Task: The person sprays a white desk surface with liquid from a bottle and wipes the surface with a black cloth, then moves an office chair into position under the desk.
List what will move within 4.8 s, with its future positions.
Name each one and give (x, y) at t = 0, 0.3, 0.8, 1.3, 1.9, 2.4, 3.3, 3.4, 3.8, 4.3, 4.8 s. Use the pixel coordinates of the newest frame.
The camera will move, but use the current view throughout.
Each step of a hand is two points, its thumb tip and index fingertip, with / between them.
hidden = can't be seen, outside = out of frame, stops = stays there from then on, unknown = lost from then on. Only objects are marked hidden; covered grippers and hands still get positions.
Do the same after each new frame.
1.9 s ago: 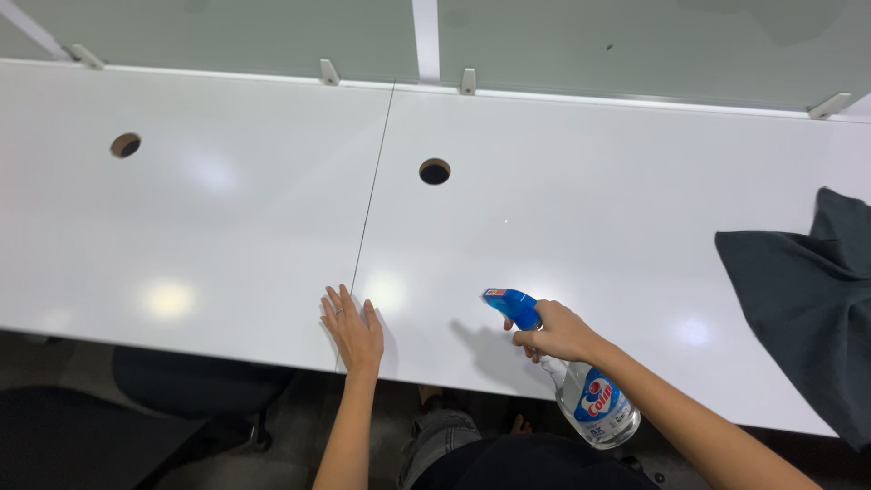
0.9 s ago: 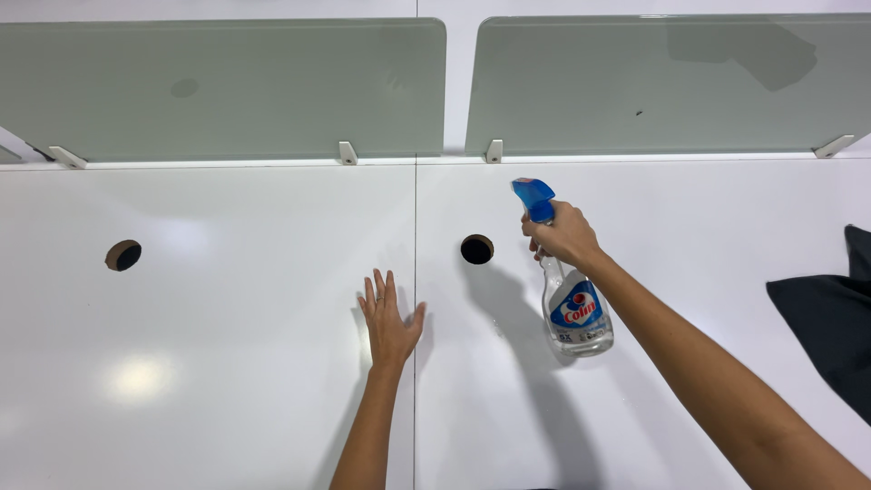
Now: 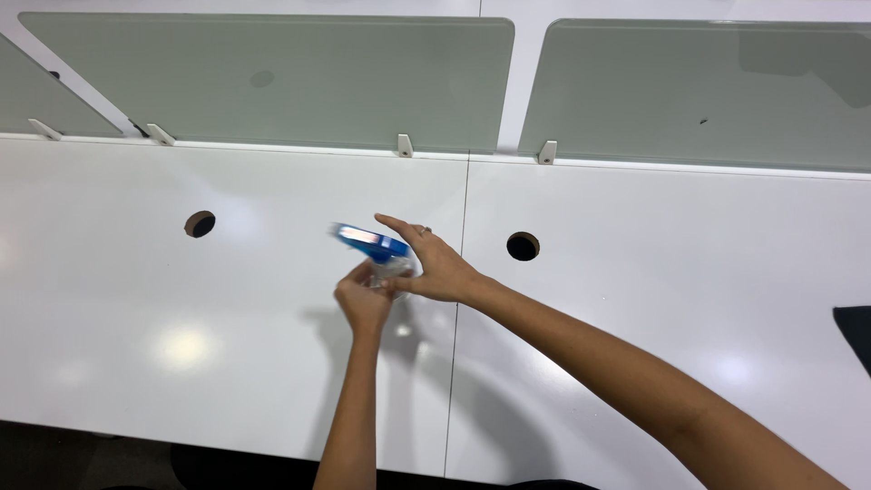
clear spray bottle with blue nozzle: (388, 265) (346, 271) (354, 262) (363, 253) stops
black cloth: (857, 331) (857, 331) (857, 331) (857, 331) outside (748, 337) (706, 305) (717, 308) (696, 269) (591, 248) (590, 239)
left hand: (402, 275)/(388, 265) (369, 270)/(347, 268) (397, 286)/(328, 305) (617, 311)/(585, 268) (669, 341)/(646, 298) (532, 285)/(509, 263) (467, 217)/(452, 203) stops
right hand: (382, 292)/(376, 216) (419, 300)/(419, 246) (481, 300)/(483, 260) (719, 340)/(733, 322) (787, 354)/(788, 356) (604, 322)/(607, 318) (573, 290)/(564, 267) (588, 265)/(582, 241) (602, 188)/(617, 166) (478, 220)/(472, 196) (482, 194)/(482, 168)

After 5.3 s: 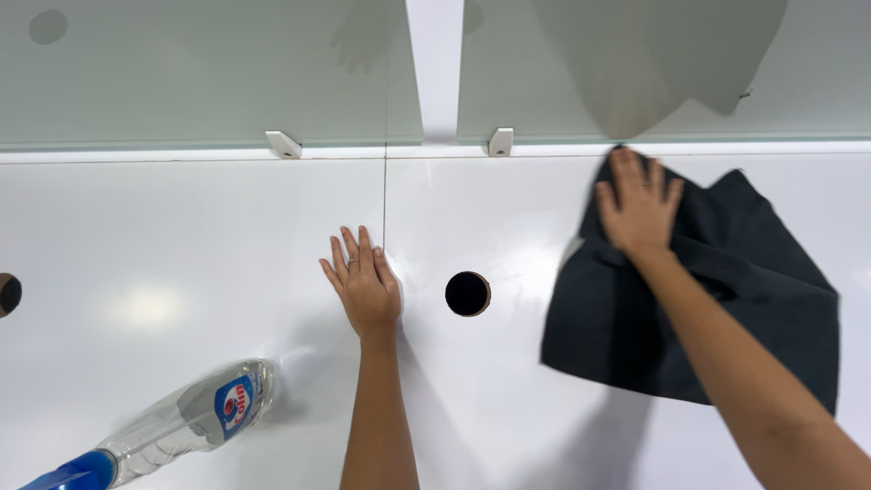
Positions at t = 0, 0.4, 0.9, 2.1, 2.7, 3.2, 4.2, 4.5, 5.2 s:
black cloth: (690, 286) (687, 335) (588, 375) (573, 430) (652, 399) outside outside outside outside
left hand: (376, 251)/(363, 229) (387, 249)/(366, 228) (394, 264)/(373, 241) (391, 278)/(389, 250) (378, 268)/(379, 242) (381, 365)/(380, 335) (377, 369)/(380, 348) (374, 367)/(377, 346) (386, 367)/(388, 342)
right hand: (600, 187)/(619, 150) (612, 233)/(646, 206) (430, 305)/(438, 260) (415, 329)/(424, 282) (595, 299)/(619, 262) (484, 409)/(498, 363) (394, 397)/(400, 350) (388, 485)/(394, 434) outside

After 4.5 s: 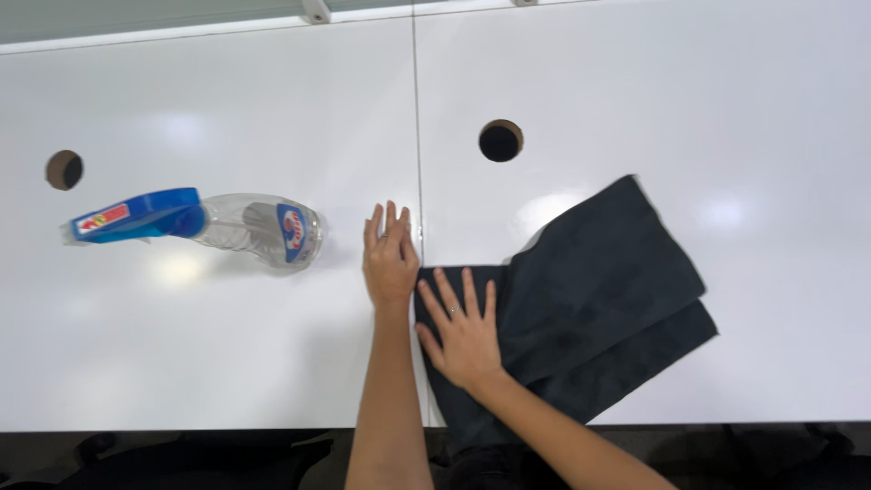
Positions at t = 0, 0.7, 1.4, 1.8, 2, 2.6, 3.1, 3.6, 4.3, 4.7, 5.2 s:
black cloth: (569, 310) (618, 335) (820, 292) (759, 296) (658, 314) (587, 340) (705, 301) (756, 290) (582, 303) (543, 303) (600, 280)
left hand: (401, 229)/(404, 209) (412, 228)/(413, 206) (414, 221)/(411, 200) (410, 221)/(407, 200) (404, 220)/(402, 199) (405, 215)/(404, 194) (393, 209)/(391, 189) (378, 206)/(376, 187) (379, 219)/(377, 195) (380, 219)/(375, 194) (350, 163)/(337, 134)
right hand: (419, 327)/(422, 282) (504, 390)/(498, 346) (741, 291)/(760, 256) (638, 263)/(669, 232) (515, 274)/(535, 235) (434, 365)/(442, 321) (605, 283)/(624, 248) (693, 238)/(732, 219) (442, 233)/(452, 195) (404, 237)/(406, 197) (560, 170)/(584, 138)

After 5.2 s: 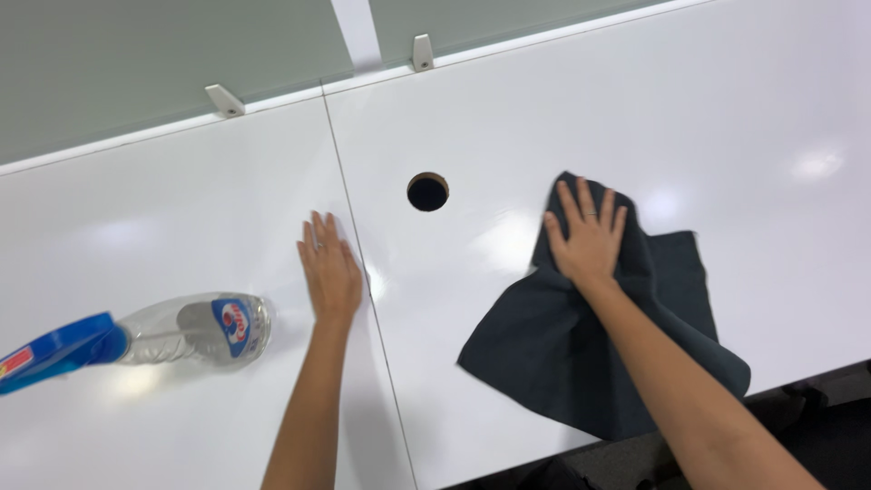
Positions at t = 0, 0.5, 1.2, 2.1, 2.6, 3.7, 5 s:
black cloth: (606, 316) (632, 296) (495, 272) (477, 193) (529, 186) (547, 283) (652, 299)
left hand: (344, 241)/(327, 215) (316, 210)/(303, 187) (326, 211)/(315, 190) (330, 211)/(322, 191) (318, 213)/(310, 190) (317, 212)/(307, 191) (325, 205)/(312, 184)
right hand: (546, 217)/(562, 184) (622, 173)/(656, 157) (365, 213)/(372, 178) (364, 121)/(366, 87) (450, 116)/(450, 82) (519, 191)/(547, 165) (583, 278)/(591, 242)

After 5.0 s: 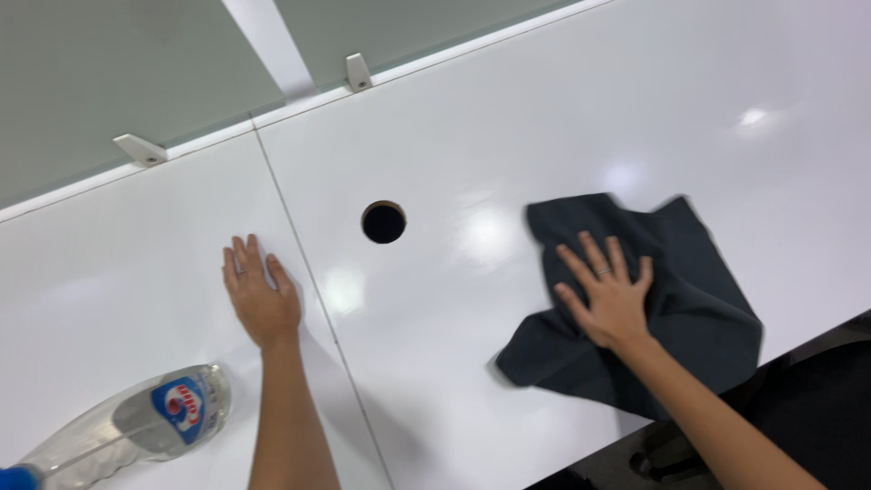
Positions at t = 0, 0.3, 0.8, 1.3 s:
black cloth: (633, 302) (711, 265) (706, 295) (560, 413)
left hand: (269, 258)/(252, 236) (268, 262)/(252, 242) (305, 312)/(290, 290) (360, 388)/(349, 357)
right hand: (559, 290)/(562, 249) (648, 230)/(665, 195) (603, 269)/(619, 227) outside/(449, 466)

